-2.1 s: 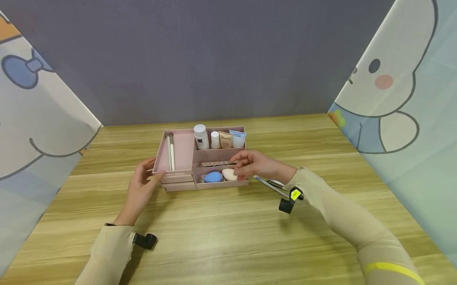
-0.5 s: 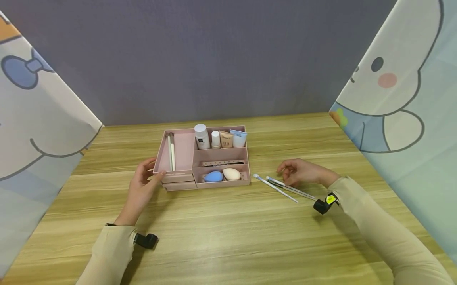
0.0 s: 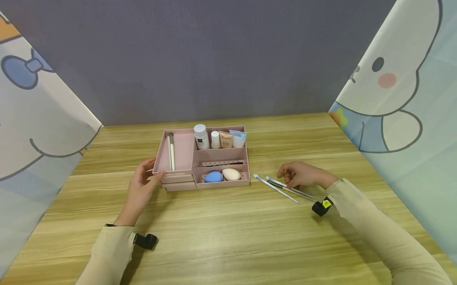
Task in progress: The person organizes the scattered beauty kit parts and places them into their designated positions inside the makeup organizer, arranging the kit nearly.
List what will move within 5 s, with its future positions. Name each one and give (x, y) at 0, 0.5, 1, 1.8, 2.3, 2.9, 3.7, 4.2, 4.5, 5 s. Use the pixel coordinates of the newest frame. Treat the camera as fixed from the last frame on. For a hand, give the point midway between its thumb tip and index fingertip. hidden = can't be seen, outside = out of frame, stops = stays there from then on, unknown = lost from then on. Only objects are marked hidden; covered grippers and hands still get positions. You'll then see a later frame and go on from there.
white makeup brush with blue tip: (290, 188) (290, 188) (290, 187) (289, 182) (282, 177) (272, 172) (254, 169) (244, 170) (237, 170) (224, 171)
right hand: (284, 185) (285, 186) (284, 186) (283, 179) (277, 172) (269, 165) (252, 162) (241, 162) (234, 161) (221, 162)

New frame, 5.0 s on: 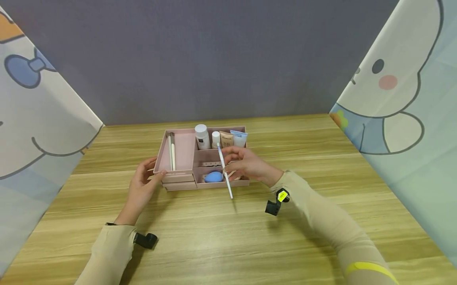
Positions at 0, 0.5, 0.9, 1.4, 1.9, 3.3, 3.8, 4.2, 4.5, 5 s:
white makeup brush with blue tip: (225, 171) (215, 170) (207, 168) (198, 163) (189, 156) (179, 144) (179, 148) (179, 152) stops
right hand: (221, 162) (211, 161) (203, 158) (194, 153) (185, 144) (174, 136) (173, 141) stops

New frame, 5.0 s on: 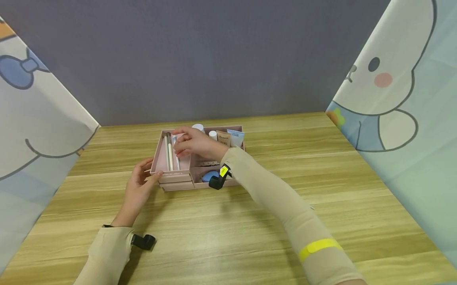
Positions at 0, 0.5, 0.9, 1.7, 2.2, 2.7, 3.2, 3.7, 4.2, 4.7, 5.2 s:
right hand: (169, 140) (177, 146) (186, 153) (213, 166) (231, 171) (247, 173) (263, 177) (274, 181) (282, 188) stops

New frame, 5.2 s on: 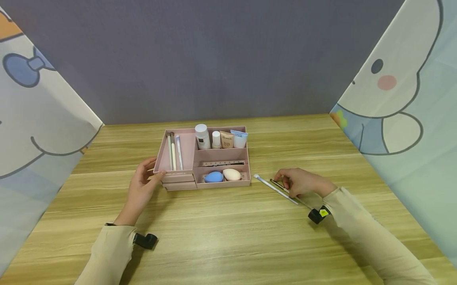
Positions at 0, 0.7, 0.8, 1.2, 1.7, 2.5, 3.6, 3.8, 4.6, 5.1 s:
beige makeup brush with dark tip: (293, 195) (293, 194) (292, 193) (289, 192) (281, 186) (266, 181) (234, 173) (229, 172) (209, 166) (197, 156)
right hand: (286, 192) (285, 190) (285, 189) (282, 184) (276, 177) (263, 167) (230, 160) (225, 158) (204, 152) (193, 144)

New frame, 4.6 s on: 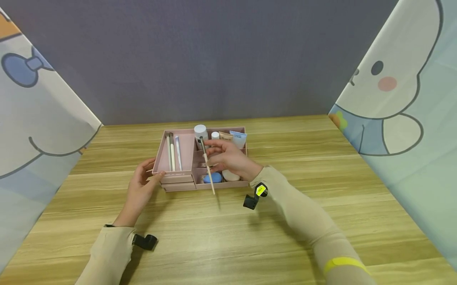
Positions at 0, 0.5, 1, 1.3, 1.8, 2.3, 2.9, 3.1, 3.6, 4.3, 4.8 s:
beige makeup brush with dark tip: (208, 166) (197, 157) (189, 151) (186, 144) (183, 142) (180, 145) (185, 154) stops
right hand: (203, 153) (193, 145) (183, 139) (181, 132) (178, 131) (175, 137) (176, 139) (176, 140) (174, 140) (191, 144) (208, 148)

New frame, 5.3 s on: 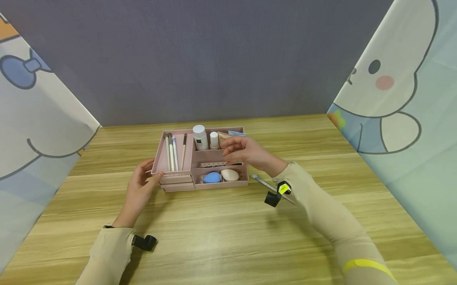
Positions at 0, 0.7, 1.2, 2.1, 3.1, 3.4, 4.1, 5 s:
right hand: (222, 152) (243, 158) (255, 164) (266, 175) (268, 190) (268, 190) (269, 189) (269, 182)

